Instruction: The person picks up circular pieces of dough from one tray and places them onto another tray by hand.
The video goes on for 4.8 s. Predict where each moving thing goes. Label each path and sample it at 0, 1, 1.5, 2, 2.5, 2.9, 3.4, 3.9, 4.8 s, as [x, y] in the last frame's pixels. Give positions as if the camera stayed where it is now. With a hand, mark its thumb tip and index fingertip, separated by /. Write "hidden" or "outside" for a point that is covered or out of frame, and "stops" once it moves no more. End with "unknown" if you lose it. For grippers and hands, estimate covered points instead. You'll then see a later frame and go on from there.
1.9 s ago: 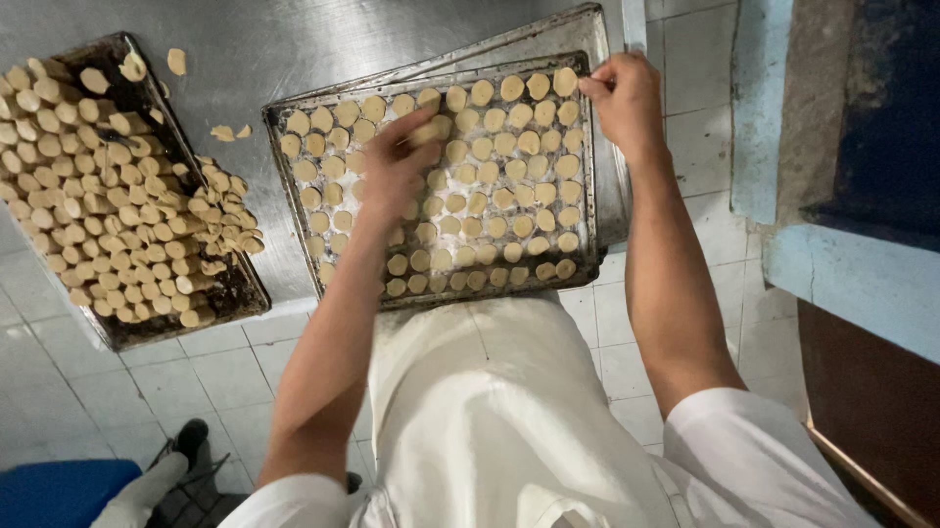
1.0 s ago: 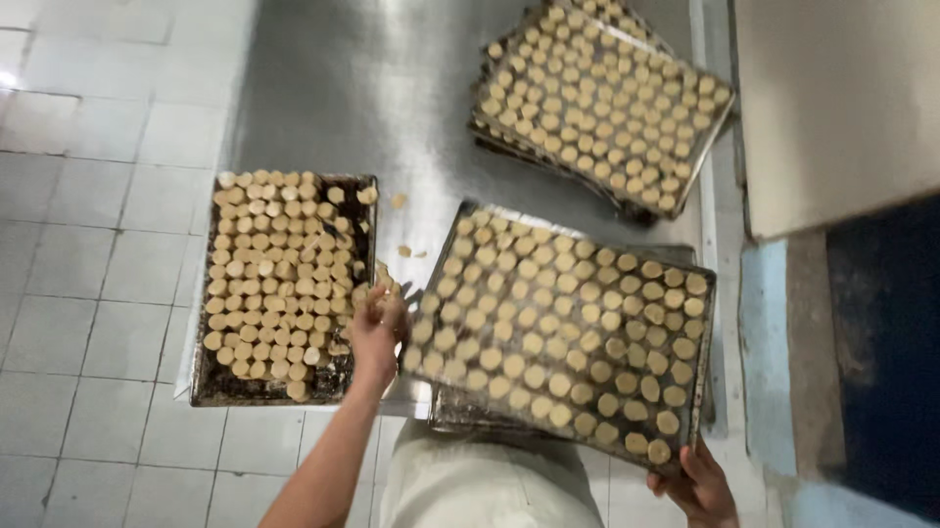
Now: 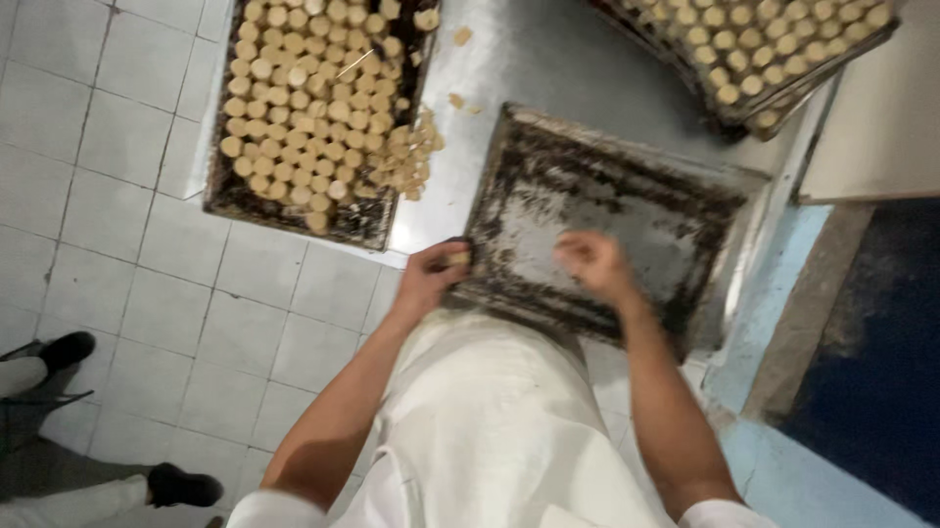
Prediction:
small stack of dough rounds: [457, 260] [484, 287] [482, 293] [489, 296] [496, 300] [493, 300] [507, 306] [522, 303] hidden
left hand: [466, 270]/[465, 247] [481, 291]/[483, 281] [471, 299]/[476, 291] [487, 304]/[492, 289] [488, 305]/[493, 293] [490, 307]/[496, 294] [503, 314]/[512, 300] [516, 311]/[516, 304] [537, 325]/[554, 320]
right hand: [562, 256]/[563, 244] [504, 293]/[508, 292] [490, 298]/[497, 300] [498, 303]/[504, 303] [500, 305]/[506, 304] [503, 310]/[509, 309] [526, 315]/[540, 321] [530, 314]/[534, 314] [562, 325]/[570, 327]

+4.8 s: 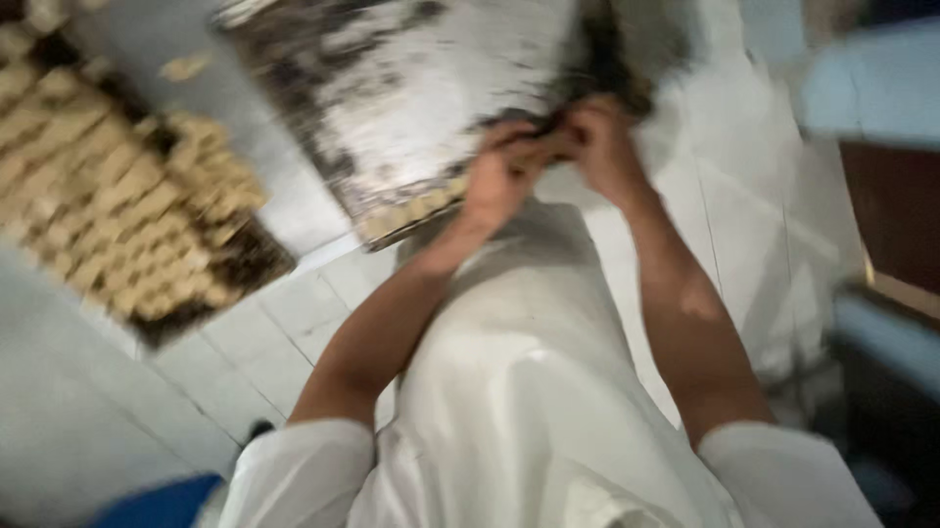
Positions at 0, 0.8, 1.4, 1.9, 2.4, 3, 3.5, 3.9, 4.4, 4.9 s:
small stack of dough rounds: hidden [309, 237] [554, 132] [559, 136] [562, 130] [557, 128] [537, 133] [537, 132] [529, 134] [518, 137]
left hand: [537, 164]/[550, 145] [320, 231]/[290, 229] [565, 151]/[564, 121] [566, 153]/[566, 126] [573, 146]/[572, 121] [563, 139]/[562, 115] [550, 142]/[547, 121] [548, 142]/[544, 119] [536, 145]/[531, 122] [525, 148]/[519, 128]
right hand: [565, 140]/[575, 135] [648, 84]/[656, 82] [581, 139]/[580, 137] [586, 142]/[596, 130] [593, 129]/[604, 124] [578, 129]/[585, 118] [569, 130]/[582, 115] [567, 126]/[580, 111] [546, 129]/[553, 117] [532, 134]/[540, 120]

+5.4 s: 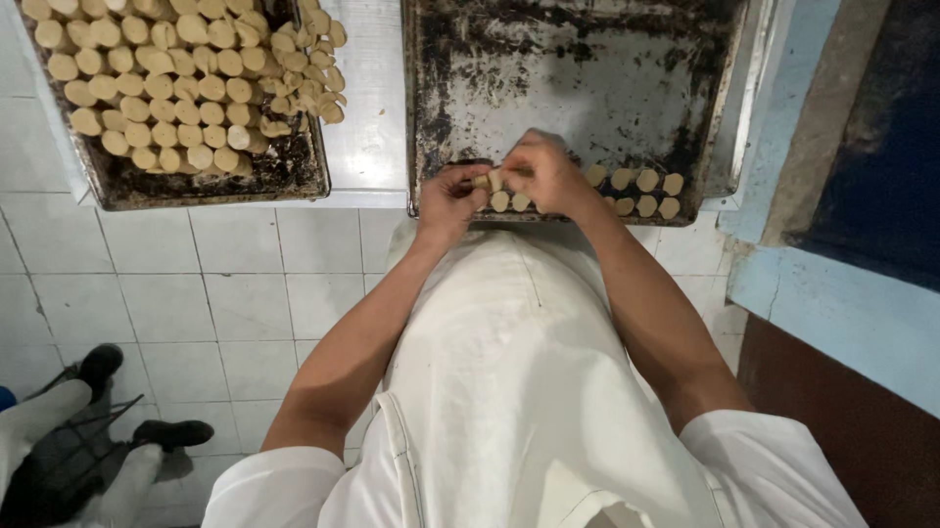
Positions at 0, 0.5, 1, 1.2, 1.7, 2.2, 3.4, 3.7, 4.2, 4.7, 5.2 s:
small stack of dough rounds: [483, 180] [482, 179] [480, 172] [471, 172] [473, 167] [478, 148] hidden hidden hidden hidden hidden
small stack of dough rounds: hidden hidden hidden hidden hidden hidden [185, 166] [413, 117] [479, 154] [488, 148] [490, 142]
left hand: [489, 189]/[490, 169] [485, 190]/[484, 170] [480, 182]/[469, 181] [476, 183]/[468, 182] [475, 179]/[469, 182] [475, 167]/[475, 161] [198, 158]/[149, 153] [424, 127]/[417, 95] [492, 165]/[491, 143] [496, 161]/[496, 140] [499, 154]/[502, 134]
right hand: [503, 178]/[513, 171] [495, 177]/[502, 173] [496, 169]/[501, 167] [486, 176]/[496, 171] [487, 170]/[494, 166] [490, 156]/[496, 157] [536, 143]/[544, 138] [519, 147]/[526, 143] [523, 156]/[531, 157] [521, 150]/[535, 149] [525, 151]/[540, 151]

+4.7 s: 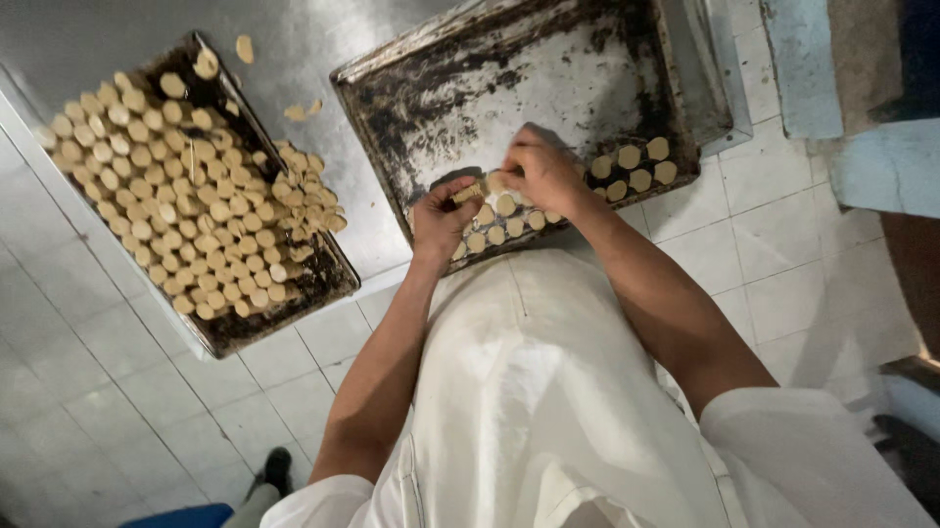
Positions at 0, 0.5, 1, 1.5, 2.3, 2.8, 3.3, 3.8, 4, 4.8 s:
small stack of dough rounds: [467, 194] [466, 189] [482, 183] [487, 181] [484, 184] [503, 171] [514, 165] [519, 176] [515, 175] hidden
left hand: [478, 202]/[473, 183] [478, 195]/[475, 176] [487, 192]/[485, 174] [493, 190]/[492, 174] [492, 191]/[491, 172] [508, 180]/[509, 162] [516, 171]/[518, 156] [518, 162]/[520, 167] [514, 159]/[518, 164] [480, 196]/[474, 173]
right hand: [498, 181]/[511, 173] [501, 180]/[517, 173] [499, 182]/[510, 172] [495, 188]/[506, 185] [530, 173]/[534, 175] [525, 174]/[539, 173] [529, 168]/[536, 169] [539, 161]/[548, 158] [556, 154]/[573, 155] [484, 185]/[489, 183]

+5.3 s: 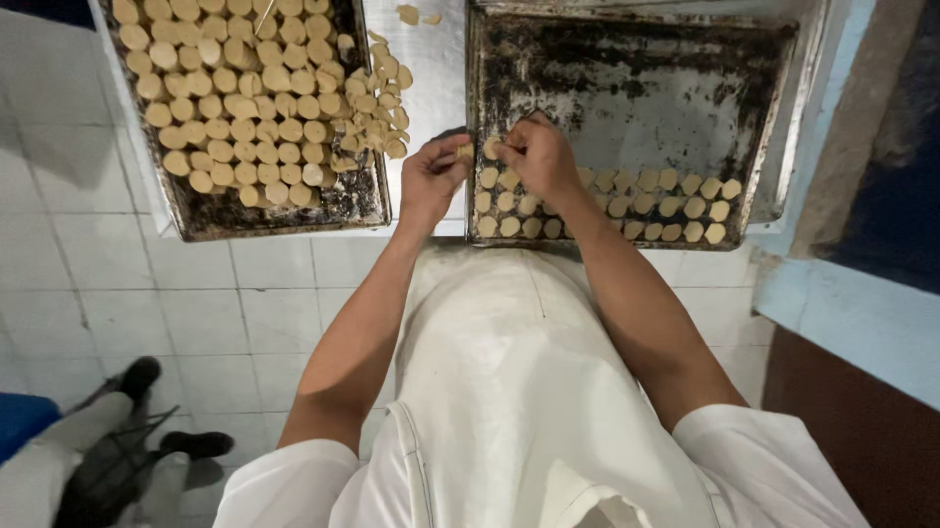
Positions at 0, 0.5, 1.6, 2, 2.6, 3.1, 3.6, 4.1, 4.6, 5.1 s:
small stack of dough rounds: [466, 153] [470, 152] [485, 155] [501, 161] [517, 158] [524, 154] hidden hidden hidden hidden
left hand: [469, 161]/[466, 139] [470, 158]/[462, 155] [489, 166]/[478, 165] [503, 174]/[497, 174] [514, 165]/[512, 165] [519, 157]/[520, 164] [532, 174]/[524, 163] [545, 161]/[543, 157] [572, 172]/[581, 147] [255, 187]/[195, 163]
right hand: [493, 149]/[514, 149] [507, 150]/[514, 154] [517, 153]/[522, 153] [533, 160]/[546, 157] [548, 156]/[564, 159] [531, 162]/[538, 160] [587, 150]/[594, 155] [607, 130]/[611, 130] [607, 135]/[618, 126] [610, 154]/[616, 150]

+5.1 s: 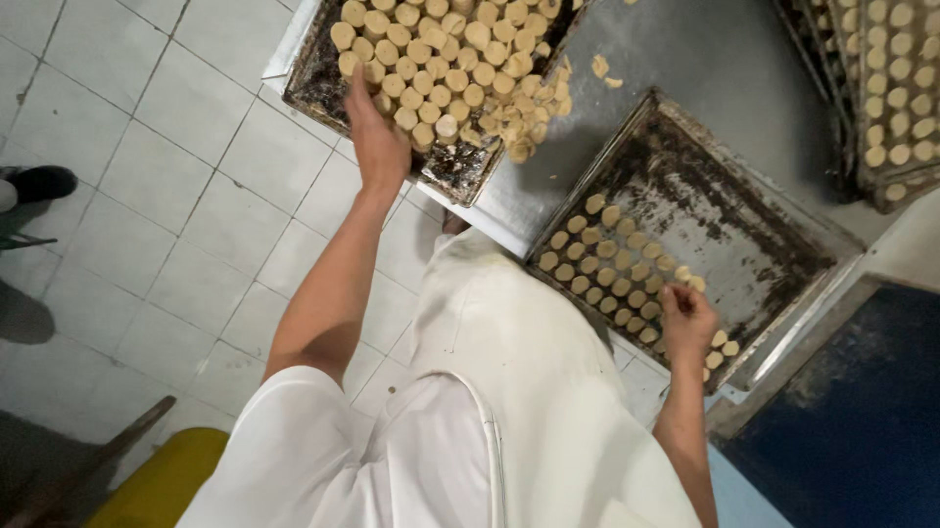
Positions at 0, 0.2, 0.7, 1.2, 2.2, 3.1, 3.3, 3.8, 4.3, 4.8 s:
small stack of dough rounds: hidden hidden [593, 200] [602, 251] [625, 268] [654, 271] [655, 263] [652, 264] [648, 260] [636, 248]
left hand: [395, 121]/[372, 69] [381, 144]/[376, 99] [599, 218]/[609, 192] [605, 266]/[609, 250] [626, 281]/[633, 266] [652, 282]/[659, 270] [655, 276]/[665, 263] [655, 273]/[659, 260] [646, 268]/[651, 258] [637, 257]/[648, 243]
right hand: [666, 288]/[671, 288] [666, 288]/[672, 286] [664, 269]/[663, 271] [624, 273]/[629, 279] [634, 285]/[641, 295] [663, 284]/[671, 287] [662, 280]/[673, 286] [661, 281]/[672, 286] [658, 270]/[668, 269] [652, 258]/[661, 263]

